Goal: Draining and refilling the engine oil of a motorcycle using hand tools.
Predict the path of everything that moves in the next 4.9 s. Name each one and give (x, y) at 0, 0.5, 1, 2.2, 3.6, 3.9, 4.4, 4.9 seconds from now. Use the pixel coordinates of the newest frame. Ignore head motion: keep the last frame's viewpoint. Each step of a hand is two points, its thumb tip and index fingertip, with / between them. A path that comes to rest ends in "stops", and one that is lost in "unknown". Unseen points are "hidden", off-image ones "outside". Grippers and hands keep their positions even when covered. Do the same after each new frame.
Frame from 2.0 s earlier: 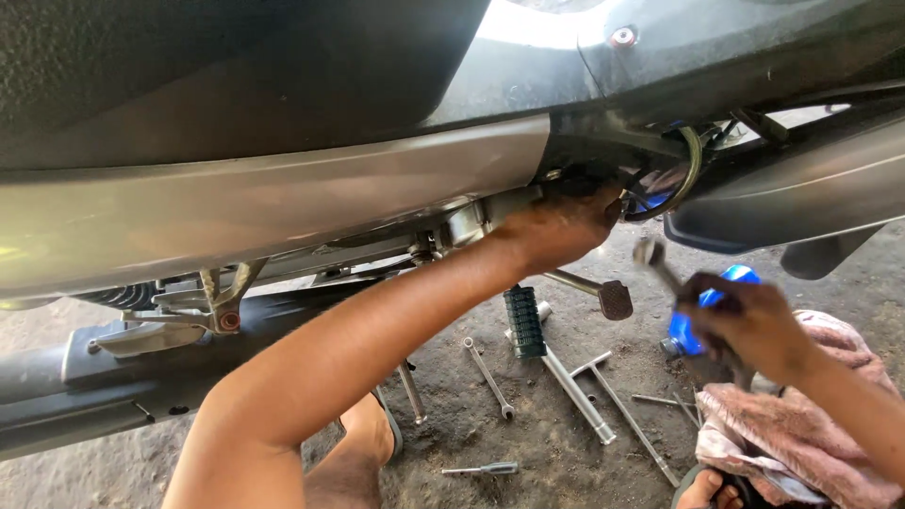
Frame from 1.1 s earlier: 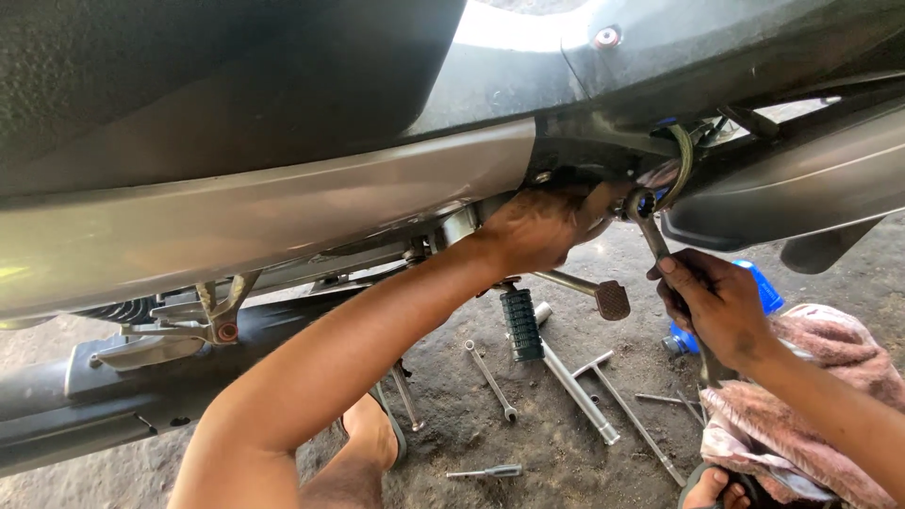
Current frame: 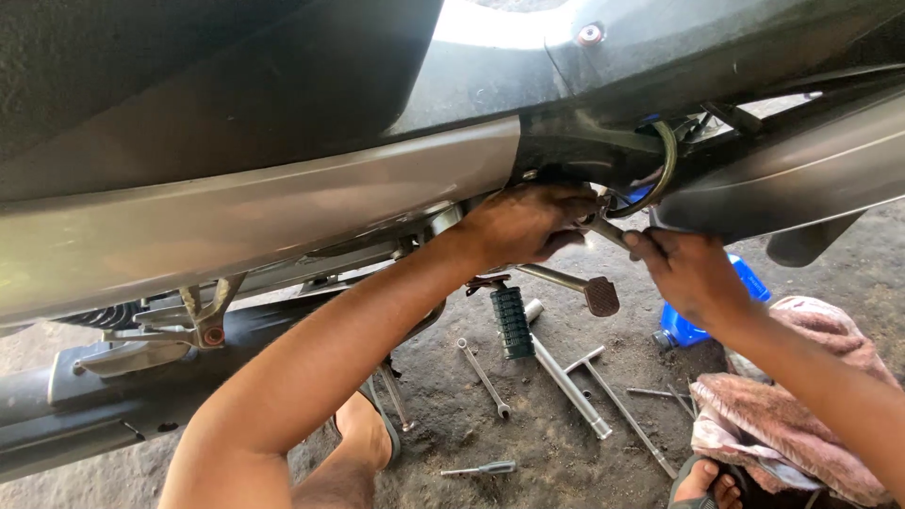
large combination wrench: (665, 264) (625, 299) (621, 292) (616, 298) (563, 444) (547, 448) stops
left hand: (584, 235)/(603, 208) (571, 234)/(599, 213) (568, 234)/(600, 211) (562, 370)/(644, 312) (563, 363)/(602, 365) (565, 360)/(597, 355) (564, 359)/(599, 348) (568, 362)/(592, 347)
right hand: (628, 241)/(638, 252) (600, 259)/(601, 293) (621, 308)/(626, 348) (615, 318)/(618, 351) (581, 416)/(596, 424) (616, 233)/(629, 228) (607, 217)/(609, 209) (590, 218)/(602, 217)

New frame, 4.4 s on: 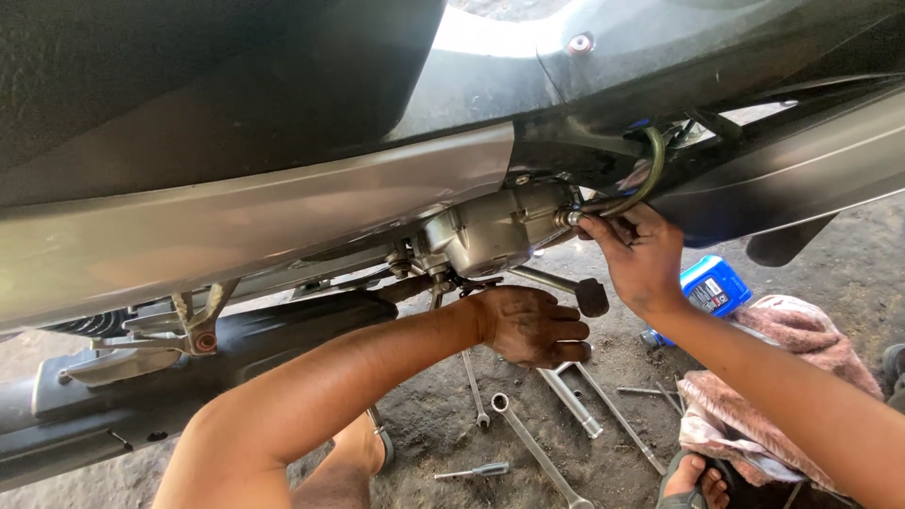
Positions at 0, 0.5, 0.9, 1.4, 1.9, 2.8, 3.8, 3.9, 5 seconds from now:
green braided hose: (653, 178) (645, 176) (640, 166) (630, 154) (650, 151) (644, 174) (655, 122) (668, 109) hidden
left hand: (548, 360)/(582, 349) (552, 363)/(575, 348) (546, 357)/(578, 346) (561, 233)/(567, 207) (538, 229)/(561, 199) (543, 233)/(555, 183) (508, 321)/(528, 269) (498, 336)/(522, 292) unknown
right hand: (587, 221)/(590, 213) (571, 222)/(583, 220) (570, 214)/(583, 213) (605, 216)/(599, 204) (611, 215)/(594, 221) (590, 221)/(574, 216) (589, 234)/(581, 221) (590, 234)/(581, 217) outside

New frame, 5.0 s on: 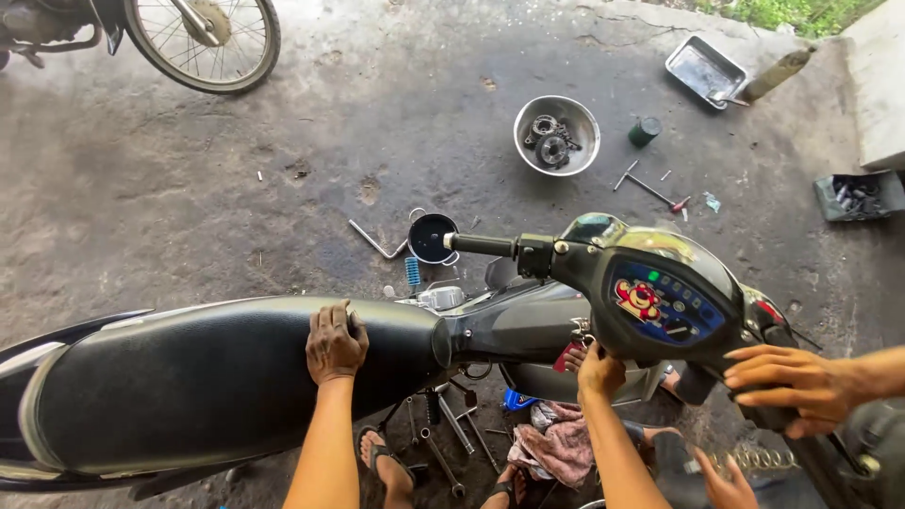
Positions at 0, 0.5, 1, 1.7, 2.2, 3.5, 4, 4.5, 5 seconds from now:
ignition key with red strap: (577, 346) (549, 321) (549, 321) (549, 321) (549, 321) hidden hidden hidden hidden
left hand: (351, 311)/(345, 300) (338, 315)/(328, 301) (312, 312)/(301, 300) (308, 305)/(300, 295) (308, 298)/(300, 291) (392, 434)/(392, 418) (415, 391)/(416, 384) (415, 392)/(423, 371) (407, 395)/(427, 369)
right hand: (590, 337)/(584, 342) (729, 367)/(788, 327) (750, 352)/(799, 322) (742, 347)/(776, 325) (745, 367)/(757, 365) (430, 407)/(434, 401) (413, 398)/(416, 394) (429, 386)/(425, 383) (416, 385)/(410, 388)

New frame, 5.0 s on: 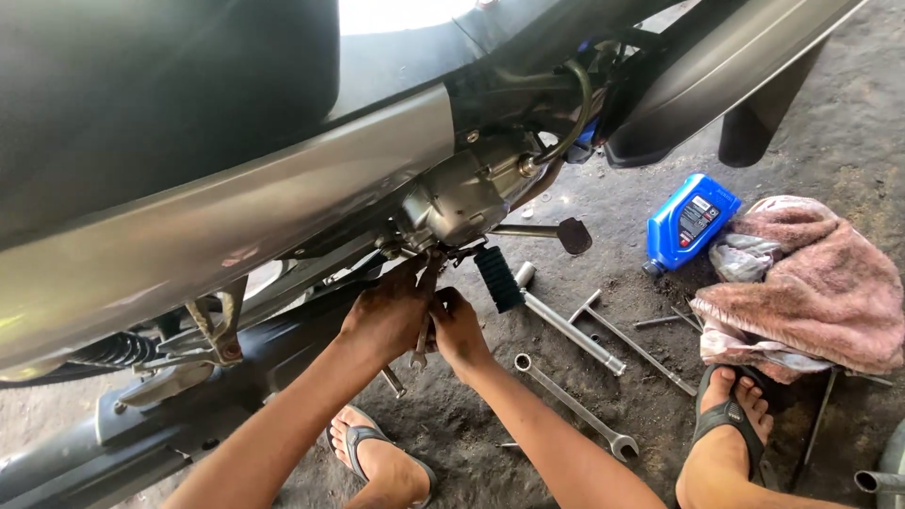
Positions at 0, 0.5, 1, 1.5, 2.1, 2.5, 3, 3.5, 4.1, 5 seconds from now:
small combination wrench: (426, 314) (452, 290) (424, 307) (469, 290) (473, 280) (432, 304) (480, 266) (469, 263) (427, 302) (416, 307)
left hand: (414, 313)/(433, 257) (410, 306)/(425, 247) (402, 315)/(428, 246) (394, 308)/(426, 246) (396, 308)/(419, 252) (402, 320)/(423, 251) (398, 312)/(420, 259) (395, 307)/(412, 272) (391, 307)/(418, 250) (403, 336)/(418, 255)
right hand: (426, 293)/(425, 307) (426, 305)/(441, 305) (428, 302)/(423, 319) (470, 314)/(460, 317) (484, 287)/(477, 301) (425, 324)/(426, 327) (495, 270)/(501, 287) (475, 274)/(482, 286) (414, 333)/(408, 334) (411, 324)/(407, 325)

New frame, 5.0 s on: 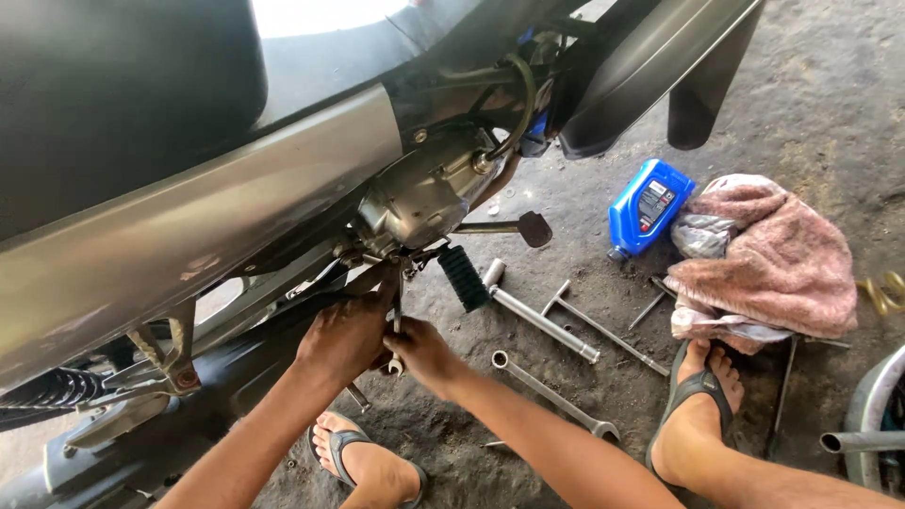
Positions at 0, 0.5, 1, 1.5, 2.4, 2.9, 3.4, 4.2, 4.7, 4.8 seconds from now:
small combination wrench: (397, 315) (422, 303) (447, 279) (416, 310) (410, 311) (448, 273) (430, 302) (451, 279) (418, 308) (396, 317)
left hand: (385, 346)/(393, 262) (364, 326)/(392, 263) (366, 322)/(385, 262) (368, 323)/(393, 265) (366, 328)/(391, 269) (367, 322)/(393, 265) (367, 321)/(387, 258) (365, 327)/(391, 267) (367, 325)/(381, 270) (371, 335)/(386, 272)
right hand: (394, 334)/(390, 334) (429, 315)/(418, 336) (451, 285)/(453, 303) (404, 334)/(402, 348) (410, 333)/(402, 336) (463, 278)/(463, 283) (436, 316)/(428, 328) (461, 297)/(465, 308) (430, 331)/(419, 335) (412, 336)/(396, 330)

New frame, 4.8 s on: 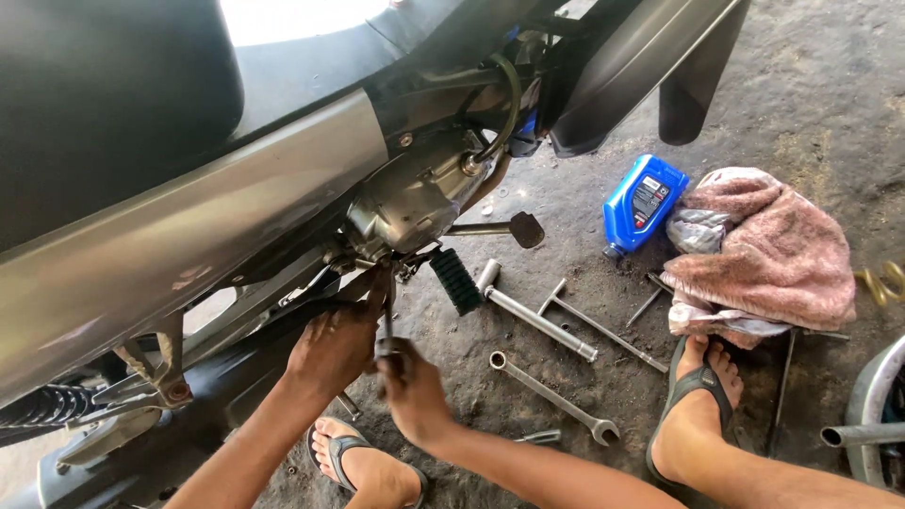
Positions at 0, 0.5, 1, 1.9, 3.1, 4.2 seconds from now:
small combination wrench: (389, 322) (442, 261) (409, 314) (443, 268) (439, 282) (406, 313)
right hand: (406, 341)/(390, 335) (470, 276)/(462, 283) (426, 340)/(415, 347) (455, 265)/(460, 276) (453, 279)/(452, 304) (421, 339)/(408, 337)

